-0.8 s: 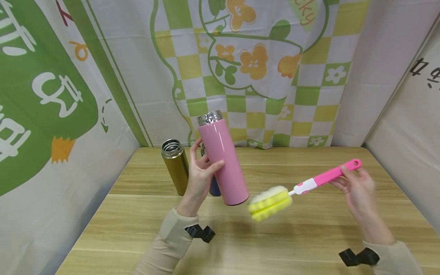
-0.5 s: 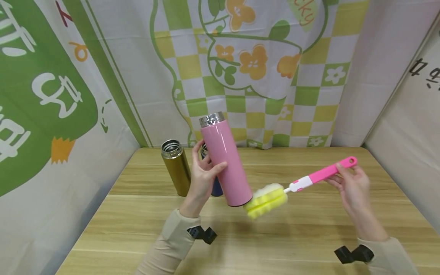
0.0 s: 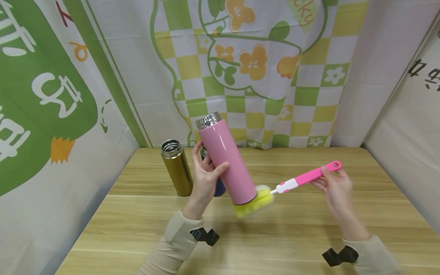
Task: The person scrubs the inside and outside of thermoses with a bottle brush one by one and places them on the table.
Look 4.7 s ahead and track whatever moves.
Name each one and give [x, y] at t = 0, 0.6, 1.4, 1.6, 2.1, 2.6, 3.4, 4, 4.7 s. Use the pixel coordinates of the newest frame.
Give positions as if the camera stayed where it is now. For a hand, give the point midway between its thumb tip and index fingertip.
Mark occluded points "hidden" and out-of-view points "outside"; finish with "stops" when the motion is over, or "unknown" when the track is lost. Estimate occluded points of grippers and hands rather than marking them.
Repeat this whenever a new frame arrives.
pink thermos: [227, 160] [226, 163] [240, 167] [246, 168] [249, 165] stops
bottle brush with pink handle and yellow sponge: [288, 186] [289, 192] [319, 187] [321, 186] [324, 187] [325, 182] [307, 188] [290, 194] [281, 205]
left hand: [209, 151] [211, 155] [230, 163] [236, 163] [241, 161] [240, 159] [237, 164] [224, 184] [209, 197]
right hand: [316, 168] [316, 172] [353, 172] [357, 171] stops

